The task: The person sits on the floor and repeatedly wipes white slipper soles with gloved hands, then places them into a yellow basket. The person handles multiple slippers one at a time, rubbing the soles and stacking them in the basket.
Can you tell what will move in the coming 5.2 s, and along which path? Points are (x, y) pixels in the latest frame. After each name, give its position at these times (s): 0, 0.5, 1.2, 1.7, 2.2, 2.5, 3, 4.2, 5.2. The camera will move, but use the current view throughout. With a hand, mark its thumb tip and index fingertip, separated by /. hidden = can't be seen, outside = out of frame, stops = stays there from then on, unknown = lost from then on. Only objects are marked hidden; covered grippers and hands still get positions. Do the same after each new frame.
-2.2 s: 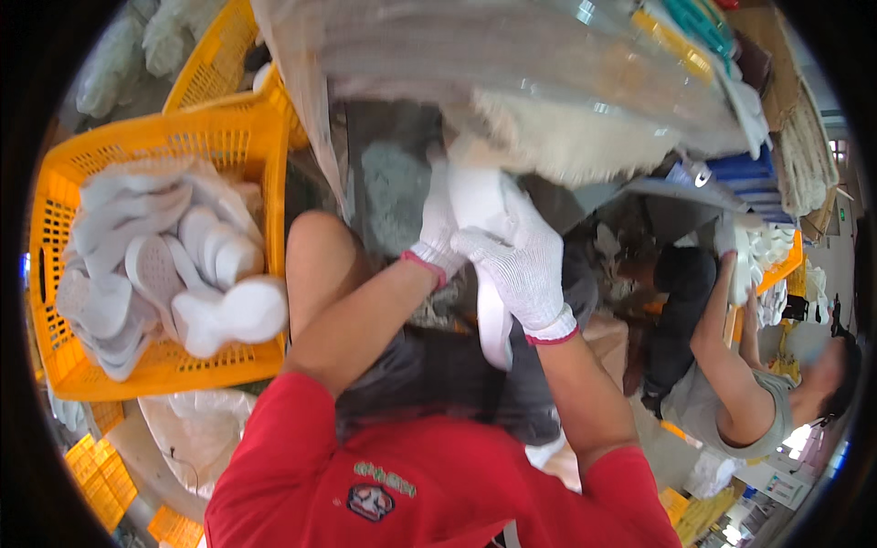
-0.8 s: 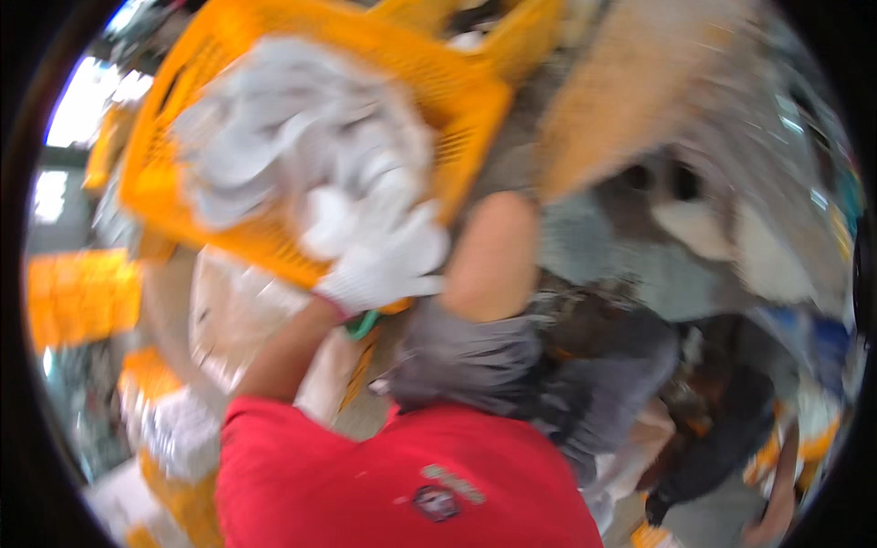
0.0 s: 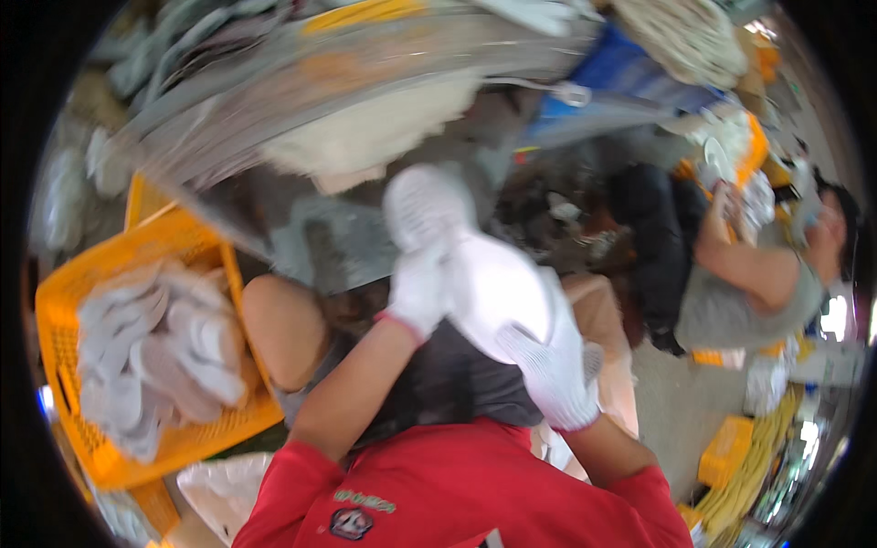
white slipper sole: (466, 260) (455, 171) (448, 237) (466, 158) (407, 232) (451, 208) (372, 210) (379, 249) (395, 283)
left hand: (437, 241)/(442, 242) (417, 158)/(415, 149) (432, 178)/(445, 187) (421, 139)/(428, 141) (417, 208)/(390, 200) (440, 165)/(442, 164) (357, 169)/(385, 160) (357, 182)/(397, 185) (359, 178)/(390, 167)
right hand: (515, 332)/(538, 282) (474, 180)/(493, 134) (449, 197)/(461, 178) (462, 180)/(510, 136) (443, 159)/(450, 138) (460, 240)/(452, 189) (390, 232)/(371, 202) (398, 320)/(416, 259) (369, 225)/(367, 197)

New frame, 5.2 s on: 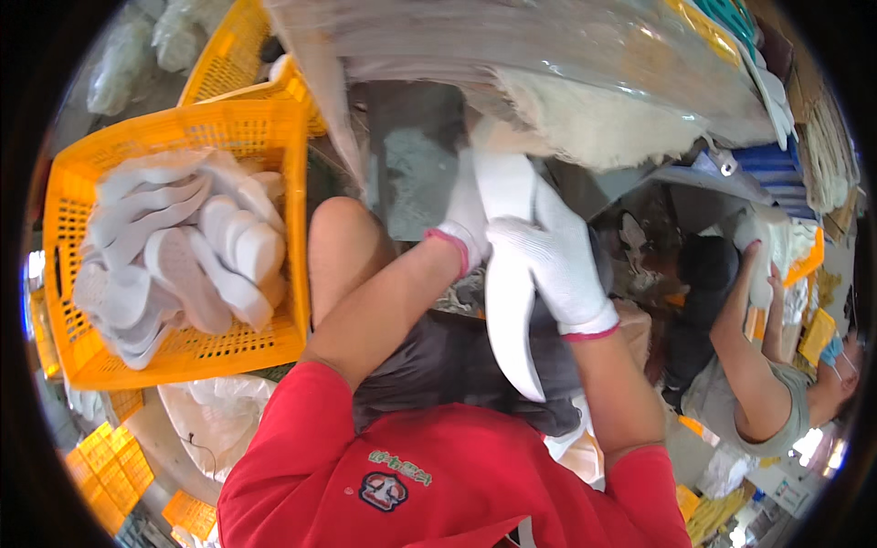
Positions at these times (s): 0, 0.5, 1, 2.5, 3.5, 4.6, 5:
white slipper sole: (508, 267) (520, 181) (541, 244) hidden hidden hidden hidden
white slipper sole: (230, 281) (230, 281) hidden (252, 283) (618, 251) (620, 217) (573, 157)
left hand: (481, 134)/(517, 136) (521, 137)/(520, 126) (501, 160)/(518, 159) (263, 268)/(258, 281) (577, 175)/(585, 171) (578, 160)/(583, 175) (528, 147)/(521, 143)
right hand: (499, 195)/(498, 161) (505, 231)/(517, 218) (558, 318)/(555, 299) (558, 302)/(560, 279) (603, 313)/(643, 274) (622, 226)/(654, 197) (592, 174)/(618, 152)

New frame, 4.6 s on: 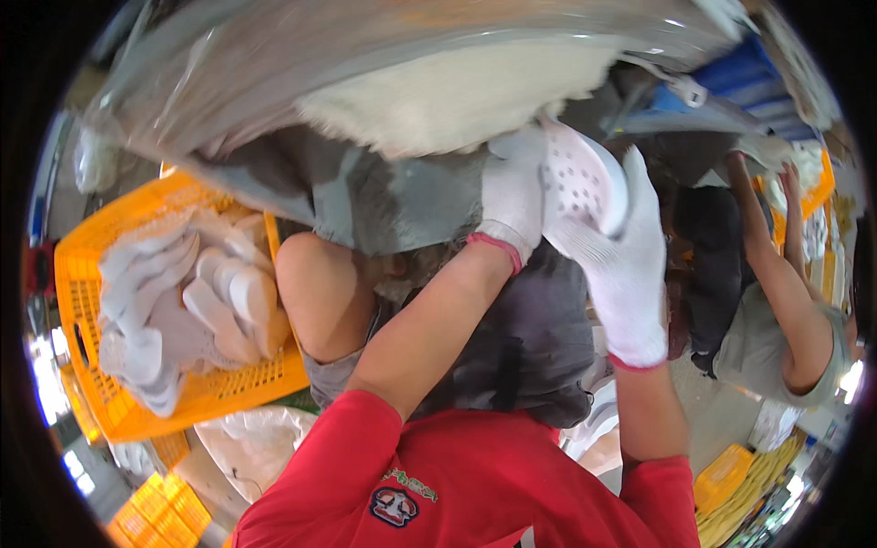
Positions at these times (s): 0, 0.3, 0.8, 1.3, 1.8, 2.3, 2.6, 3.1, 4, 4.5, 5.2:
white slipper sole: (582, 185) (519, 132) (541, 194) (461, 185) (497, 245) (481, 240) (459, 189) (453, 164) (468, 185) (493, 224) (611, 362)
left hand: (529, 134)/(543, 148) (478, 133)/(475, 130) (526, 122)/(527, 130) (428, 126)/(453, 128) (466, 157)/(475, 150) (419, 143)/(486, 151) (429, 118)/(458, 105) (408, 142)/(444, 136) (442, 134)/(454, 139) (441, 138)/(466, 129) (493, 172)/(503, 211)
right hand: (578, 196)/(618, 154) (540, 146)/(570, 113) (531, 236)/(536, 167) (454, 223)/(440, 188) (442, 197)/(440, 178) (460, 300)/(476, 235) (427, 234)/(450, 178) (409, 195)/(417, 181) (446, 252)/(445, 219) (521, 256)/(526, 228) (614, 386)/(618, 380)

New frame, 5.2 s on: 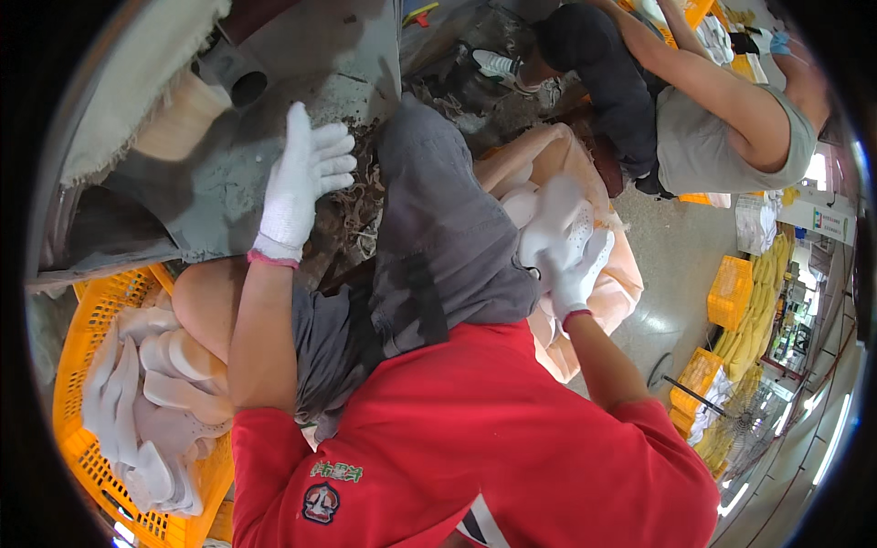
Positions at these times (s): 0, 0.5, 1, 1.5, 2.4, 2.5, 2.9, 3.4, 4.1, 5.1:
white slipper sole: (185, 397) (179, 398) (158, 429) (414, 127) (335, 162) (367, 139) (390, 51) (319, 51) (374, 90) (355, 181)
left hand: (297, 106)/(344, 136) (170, 361)/(146, 382) (154, 423)/(145, 432) (358, 119)/(371, 115) (316, 128)/(315, 113) (316, 89)/(329, 76) (319, 45)/(343, 39) (281, 73)/(291, 65) (320, 46)/(340, 60) (277, 112)/(288, 100)
right hand: (569, 248)/(572, 240) (556, 149)/(551, 147) (478, 170)/(474, 154) (493, 190)/(502, 137) (288, 40)/(290, 47) (302, 61)/(310, 62) (372, 80)/outside (321, 42)/(360, 6) (390, 130)/(357, 79) (254, 167)/(256, 145)

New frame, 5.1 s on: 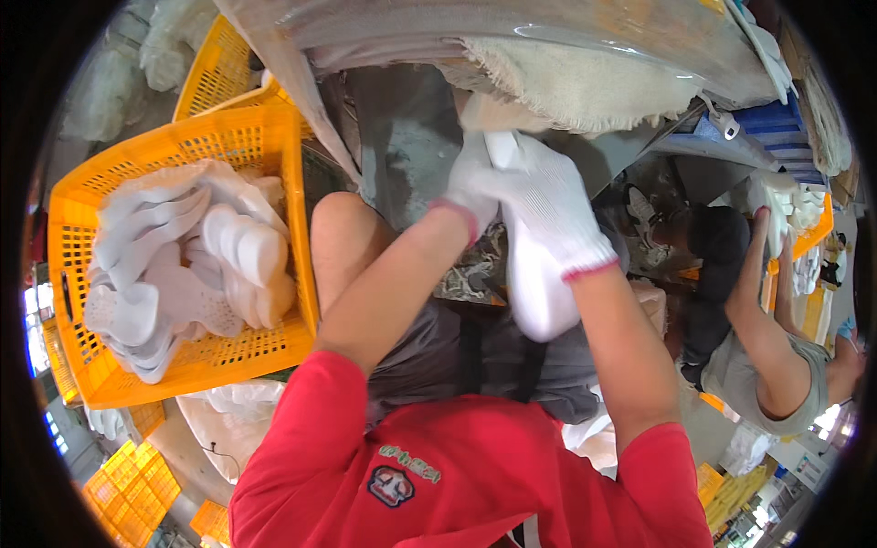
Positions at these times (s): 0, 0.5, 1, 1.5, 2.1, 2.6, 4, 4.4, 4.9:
white slipper sole: (530, 247) (518, 222) (502, 169) (518, 241) (537, 237) (534, 245) (538, 229) (514, 223) (600, 238)
left hand: (510, 145)/(518, 141) (482, 122)/(535, 146) (503, 145)/(513, 134) (500, 142)/(516, 144) (494, 133)/(507, 127) (507, 157)/(505, 132) (527, 160)/(524, 134) (466, 121)/(505, 113) (598, 188)/(608, 155)
right hand: (491, 183)/(496, 164) (496, 288)/(525, 228) (489, 207)/(517, 178) (492, 224)/(499, 183) (559, 252)/(570, 222) (552, 283)/(579, 230) (536, 269)/(565, 206) (521, 278)/(549, 209) (610, 277)/(607, 234)

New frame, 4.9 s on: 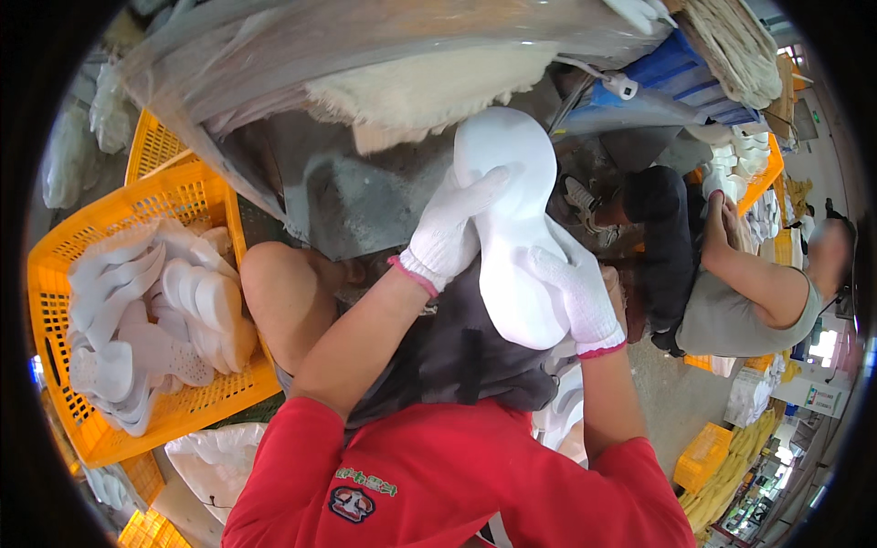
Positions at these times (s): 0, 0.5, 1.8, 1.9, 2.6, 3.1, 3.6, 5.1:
white slipper sole: (513, 226) (520, 176) (520, 198) (519, 214) (391, 243) (398, 253) (450, 258) (412, 237)
left hand: (495, 178)/(506, 145) (487, 129)/(497, 113) (496, 149)/(506, 134) (494, 193)/(506, 161) (362, 161)/(369, 151) (373, 188)/(381, 162) (437, 215)/(447, 175) (387, 171)/(387, 142)
right hand: (530, 261)/(526, 221) (534, 192)/(530, 161) (539, 201)/(533, 172) (532, 255)/(537, 212) (394, 236)/(383, 218) (411, 278)/(411, 240) (455, 291)/(462, 257) (420, 258)/(415, 220)

